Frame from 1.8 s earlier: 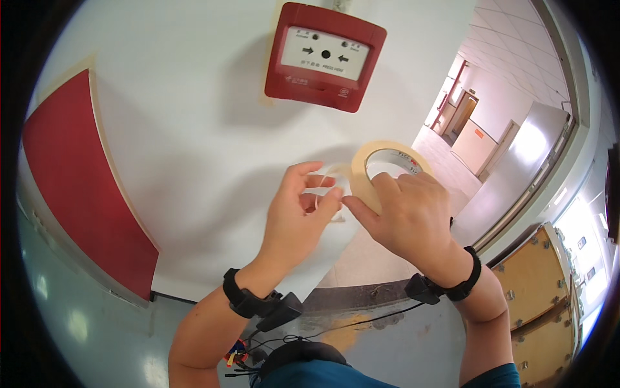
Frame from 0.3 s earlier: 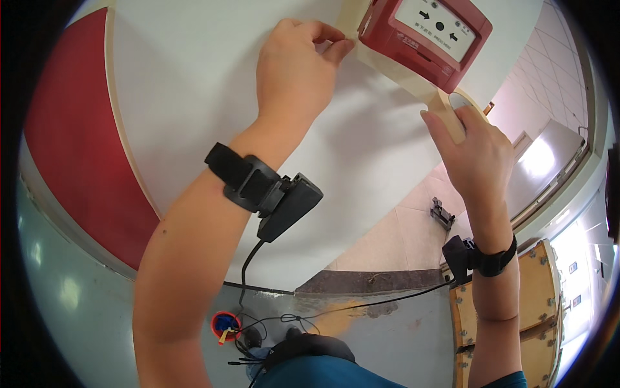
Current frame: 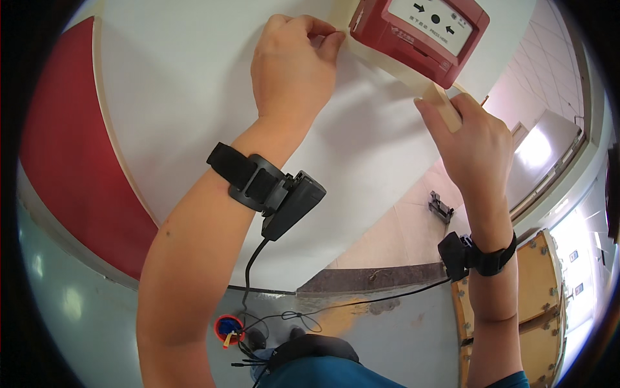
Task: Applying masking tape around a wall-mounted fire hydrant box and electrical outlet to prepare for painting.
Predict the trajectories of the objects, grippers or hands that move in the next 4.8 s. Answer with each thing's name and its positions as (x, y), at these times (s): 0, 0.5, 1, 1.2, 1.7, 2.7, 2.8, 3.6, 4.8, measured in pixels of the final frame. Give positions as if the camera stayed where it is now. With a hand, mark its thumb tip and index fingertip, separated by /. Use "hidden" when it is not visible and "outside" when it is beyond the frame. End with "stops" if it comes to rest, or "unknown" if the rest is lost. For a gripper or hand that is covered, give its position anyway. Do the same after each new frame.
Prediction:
roll of beige masking tape: (446, 109) (443, 109) (442, 102) (442, 100) (446, 102) (439, 97) (439, 97) (434, 89) (433, 100)
left hand: (337, 38)/(328, 40) (335, 39)/(328, 41) (329, 36)/(308, 27) (332, 37)/(313, 29) (318, 23)/(295, 21) (345, 78)/(357, 79) (346, 78)/(357, 79) (372, 88)/(378, 85) (318, 81)/(336, 77)
right hand: (423, 105)/(451, 115) (421, 102)/(448, 113) (422, 99)/(448, 112) (423, 99)/(449, 113) (427, 97)/(453, 114) (420, 95)/(443, 112) (419, 95)/(442, 111) (421, 91)/(437, 106) (415, 104)/(435, 113)

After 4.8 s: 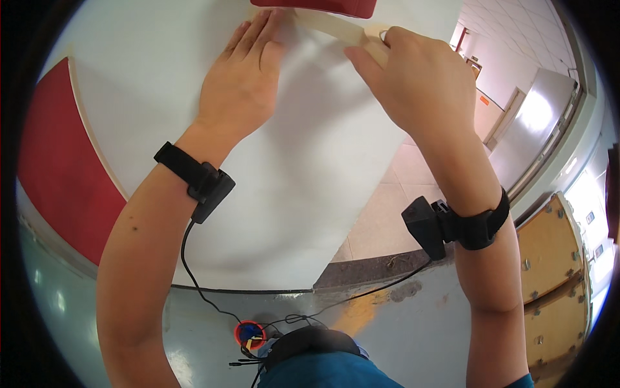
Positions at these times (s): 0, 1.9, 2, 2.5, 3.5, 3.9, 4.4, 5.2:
roll of beige masking tape: (381, 45) (371, 29) (375, 30) (416, 47) (412, 82) hidden hidden (447, 86)
left hand: (258, 61)/(273, 51) (303, 57)/(311, 50) (307, 59)/(314, 53) (305, 79)/(315, 60) (297, 87)/(299, 81) (300, 82)/(307, 68) (299, 85)/(303, 73) (312, 78)/(310, 69)
right hand: (359, 52)/(390, 59) (358, 53)/(387, 53) (362, 44)/(395, 50) (369, 56)/(383, 49) (384, 42)/(389, 69) (377, 49)/(391, 76) (374, 35)/(392, 56) (387, 62)/(389, 60)

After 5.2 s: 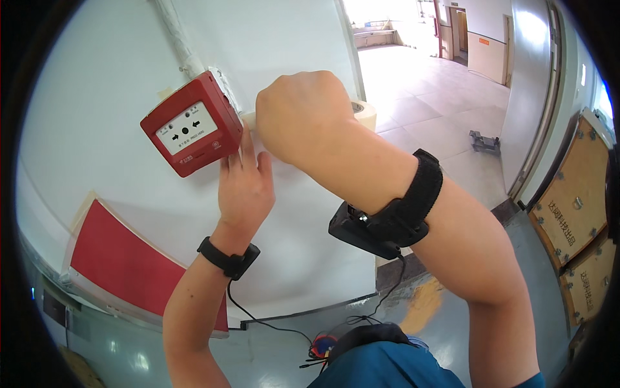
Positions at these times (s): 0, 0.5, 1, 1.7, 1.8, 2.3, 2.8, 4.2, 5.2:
roll of beige masking tape: (356, 114) (356, 115) (360, 113) (328, 135) (344, 145) (402, 213) (364, 273) (351, 294) (343, 290)
left hand: (259, 160)/(254, 154) (258, 157)/(257, 157) (263, 150)/(261, 149) (277, 148)/(267, 121) (272, 151)/(266, 140) (267, 173)/(272, 165) (343, 273)/(336, 255) (329, 287)/(327, 283) (323, 279)/(318, 276)
right hand: (288, 135)/(290, 130) (287, 132)/(291, 131) (287, 126)/(294, 128) (288, 155)/(288, 149) (310, 160)/(315, 166) (383, 218)/(386, 221) (350, 270)/(349, 269) (339, 291)/(340, 287) (342, 299)/(339, 277)

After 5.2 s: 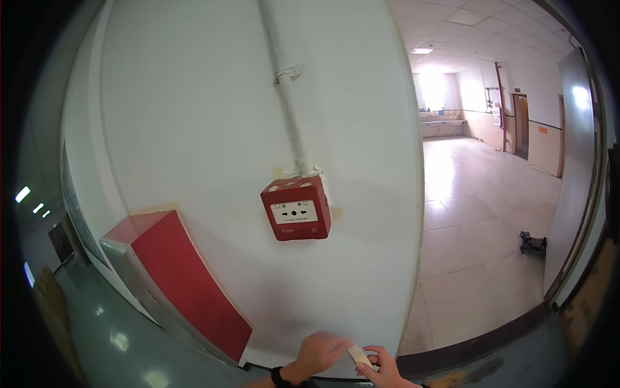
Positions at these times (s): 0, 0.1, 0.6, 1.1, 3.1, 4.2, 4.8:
roll of beige masking tape: (362, 359) (364, 358) (363, 294) (355, 242) (350, 247) (343, 253) (345, 271)
left hand: (350, 344)/(347, 341) (347, 340)/(348, 337) (350, 245)/(348, 241) (330, 156)/(323, 155) (322, 160)/(306, 156) (318, 153)/(310, 141) (317, 153)/(310, 140)
right hand: (358, 365)/(363, 348) (361, 364)/(366, 347) (361, 323)/(367, 310) (348, 258)/(354, 256) (333, 262)/(353, 268) (336, 277)/(342, 273) (328, 281)/(344, 290)

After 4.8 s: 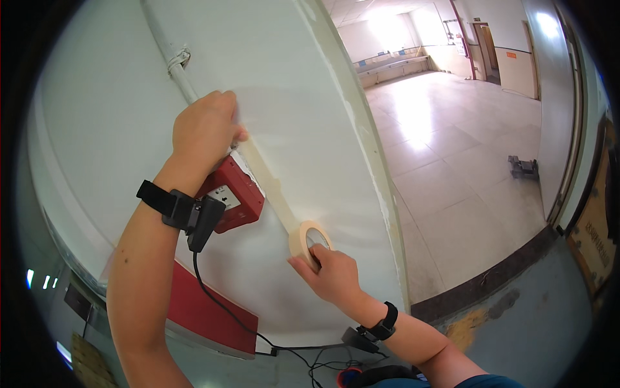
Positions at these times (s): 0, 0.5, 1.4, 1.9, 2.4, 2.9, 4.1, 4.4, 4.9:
roll of beige masking tape: (310, 246) (316, 262) (316, 257) (314, 255) (313, 254) (312, 254) (312, 251) (316, 251) (319, 254)
left hand: (238, 130)/(224, 120) (236, 130)/(223, 120) (234, 129)/(221, 120) (224, 135)/(221, 125) (226, 170)/(234, 148) (250, 163)/(248, 148) (271, 172)/(263, 160) (267, 164)/(259, 155) (294, 184)/(290, 180)
right hand: (293, 262)/(315, 267) (302, 280)/(318, 276) (299, 267)/(316, 273) (298, 265)/(314, 270) (298, 263)/(313, 267) (298, 263)/(313, 269) (300, 263)/(314, 265) (302, 263)/(316, 265) (304, 266)/(319, 267)

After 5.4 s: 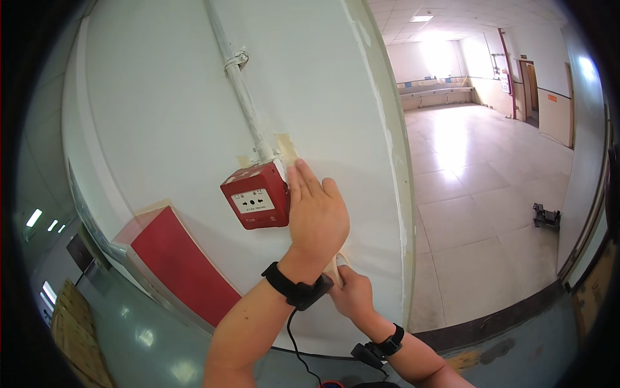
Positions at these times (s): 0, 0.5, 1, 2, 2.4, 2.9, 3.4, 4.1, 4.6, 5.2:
left hand: (325, 199)/(321, 193) (327, 199)/(322, 192) (336, 214)/(330, 198) (316, 235)/(317, 200) (296, 227)/(305, 201) (295, 225)/(307, 202) (296, 225)/(309, 202) (296, 225)/(310, 205) (298, 221)/(310, 201) (299, 223)/(305, 208)
right hand: (321, 276)/(333, 277) (328, 279)/(334, 275) (324, 283)/(330, 273) (319, 278)/(335, 281) (317, 279)/(332, 280) (327, 268)/(346, 242) (327, 258)/(332, 242) (337, 239)/(335, 248) (333, 242)/(333, 245) (324, 239)/(327, 245)

